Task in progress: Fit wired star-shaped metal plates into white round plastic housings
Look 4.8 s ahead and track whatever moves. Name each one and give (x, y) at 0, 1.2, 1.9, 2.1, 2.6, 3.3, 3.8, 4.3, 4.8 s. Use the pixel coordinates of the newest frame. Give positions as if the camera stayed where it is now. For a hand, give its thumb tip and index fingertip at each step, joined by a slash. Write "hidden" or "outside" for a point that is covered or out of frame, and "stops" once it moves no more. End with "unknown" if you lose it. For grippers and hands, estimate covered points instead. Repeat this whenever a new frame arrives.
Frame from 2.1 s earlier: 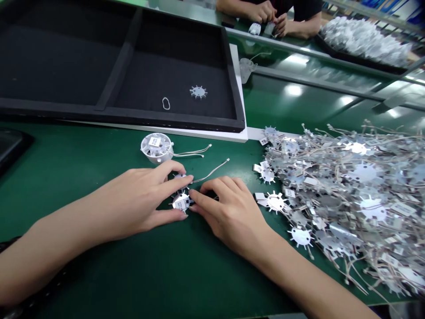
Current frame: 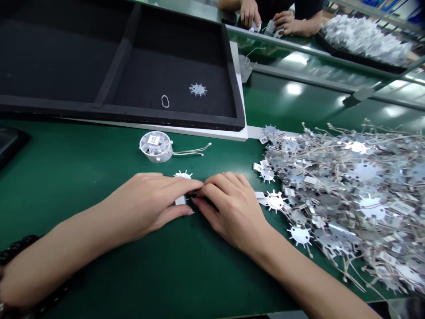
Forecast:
wired star-shaped metal plate: (181, 199) (177, 200) (175, 199) (174, 206) (173, 205) (189, 195) (197, 196) (195, 196) (202, 198)
wired star-shaped metal plate: (183, 178) (181, 186) (181, 189) (183, 187) (188, 181) (193, 175) (198, 176) stops
left hand: (192, 202)/(201, 189) (173, 196)/(192, 181) (193, 210)/(192, 186) (188, 222)/(194, 188) (184, 218)/(195, 188) (182, 200)/(192, 179) (185, 195)/(196, 182) (186, 197)/(199, 162) (187, 190)/(199, 169)
right hand: (196, 193)/(199, 200) (198, 194)/(197, 190) (198, 192)/(197, 193) (200, 191)/(198, 193) (205, 187)/(202, 191) (208, 183)/(204, 186) (193, 207)/(193, 166) (201, 203)/(194, 167) (193, 208)/(193, 169)

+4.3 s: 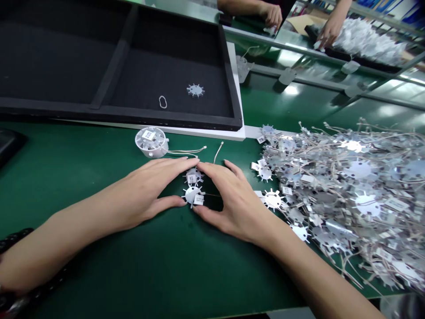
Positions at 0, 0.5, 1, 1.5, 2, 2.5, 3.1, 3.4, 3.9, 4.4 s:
wired star-shaped metal plate: (193, 196) (200, 198) (209, 199) (211, 201) (209, 197) (213, 195) stops
wired star-shaped metal plate: (194, 177) (195, 178) (204, 184) (205, 181) (202, 180) stops
left hand: (184, 197)/(197, 162) (185, 189)/(196, 169) (190, 199)/(205, 186) (190, 202)/(201, 172) (190, 207)/(201, 188) (189, 201)/(195, 191) (195, 212)/(201, 183) (195, 214)/(202, 190) (199, 223)/(205, 199) (196, 215)/(202, 187)
right hand: (199, 203)/(191, 167) (191, 208)/(191, 169) (193, 204)/(191, 174) (216, 209)/(207, 159) (203, 213)/(202, 159) (209, 213)/(209, 156) (204, 210)/(206, 158) (198, 211)/(202, 159) (195, 205)/(199, 161) (208, 206)/(205, 158)

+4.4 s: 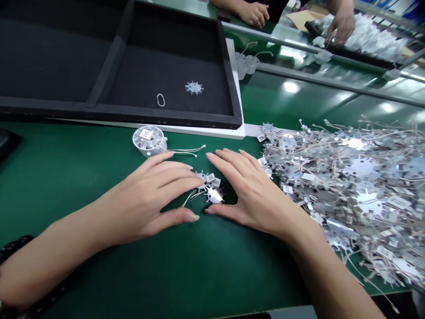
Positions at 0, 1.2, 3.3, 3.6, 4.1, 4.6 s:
wired star-shaped metal plate: (213, 194) (193, 186) hidden (193, 188) stops
wired star-shaped metal plate: (202, 180) (210, 178) hidden hidden hidden (211, 146)
white round plastic housing: hidden hidden (257, 64) (194, 48) (149, 228) (156, 207)
left hand: (196, 216)/(202, 187) (176, 210)/(189, 173) unknown
right hand: (208, 206)/(205, 157) (221, 182)/(212, 177) outside outside (220, 140)/(200, 44) (213, 166)/(202, 122)

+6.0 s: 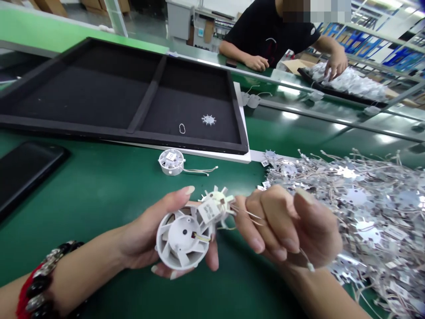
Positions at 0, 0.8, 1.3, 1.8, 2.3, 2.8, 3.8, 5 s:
wired star-shaped metal plate: (216, 206) (216, 219) (215, 221) (233, 183) (236, 181) (209, 208) (206, 203) (221, 190)
white round plastic housing: (183, 237) (177, 253) (180, 246) (194, 203) (176, 208) (181, 221) (179, 219) (197, 201)
left hand: (195, 185)/(211, 246) (208, 208)/(206, 248) (216, 220)/(206, 247) (197, 175)/(214, 187) (197, 180)/(202, 198) (206, 184)/(203, 217) (216, 215)/(204, 225) (206, 176)/(214, 186)
right hand: (299, 183)/(298, 245) (219, 268)/(280, 256) (209, 204)/(205, 205) (232, 171)/(226, 166) (239, 174)/(233, 166) (215, 209)/(209, 202) (204, 216)/(210, 202) (214, 193)/(230, 214)

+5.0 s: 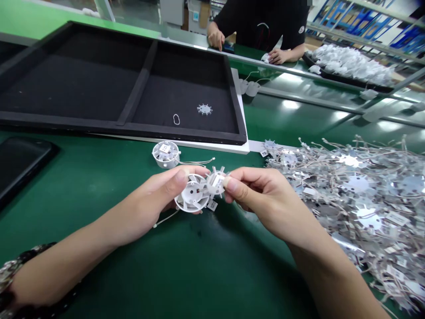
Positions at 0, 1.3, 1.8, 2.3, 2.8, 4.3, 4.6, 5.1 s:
wired star-shaped metal plate: (216, 182) (199, 197) (196, 193) (194, 197) (191, 195) (184, 190) (190, 205) (234, 161)
white round plastic housing: (192, 193) (193, 196) (193, 195) (193, 199) (190, 196) (185, 192) (190, 207) (234, 164)
left hand: (199, 166)/(210, 177) (215, 200)/(211, 177) (209, 196)/(211, 173) (210, 200)/(212, 181) (200, 191)/(210, 182) (199, 182)/(203, 165) (209, 207)/(209, 164) (197, 185)/(192, 195)
right hand: (209, 184)/(226, 206) (196, 196)/(219, 207) (193, 195)/(223, 208) (197, 198)/(224, 211) (208, 193)/(207, 202) (197, 210)/(196, 174) (190, 217)/(182, 198) (229, 171)/(232, 150)

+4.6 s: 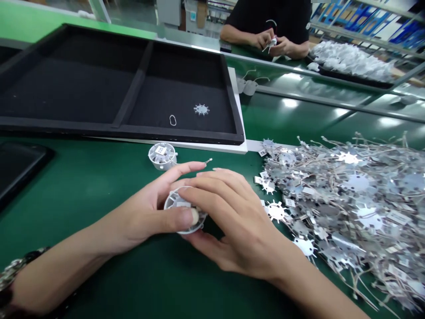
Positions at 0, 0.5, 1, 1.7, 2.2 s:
wired star-shaped metal plate: (184, 209) (231, 161) stops
white round plastic housing: (184, 211) (231, 164) stops
left hand: (202, 211)/(204, 166) (192, 187)/(188, 198) (190, 189)/(191, 198) (204, 204)/(198, 208) (194, 227)/(190, 220)
right hand: (184, 221)/(175, 201) (226, 171)/(229, 150) (197, 221)/(199, 193) unknown

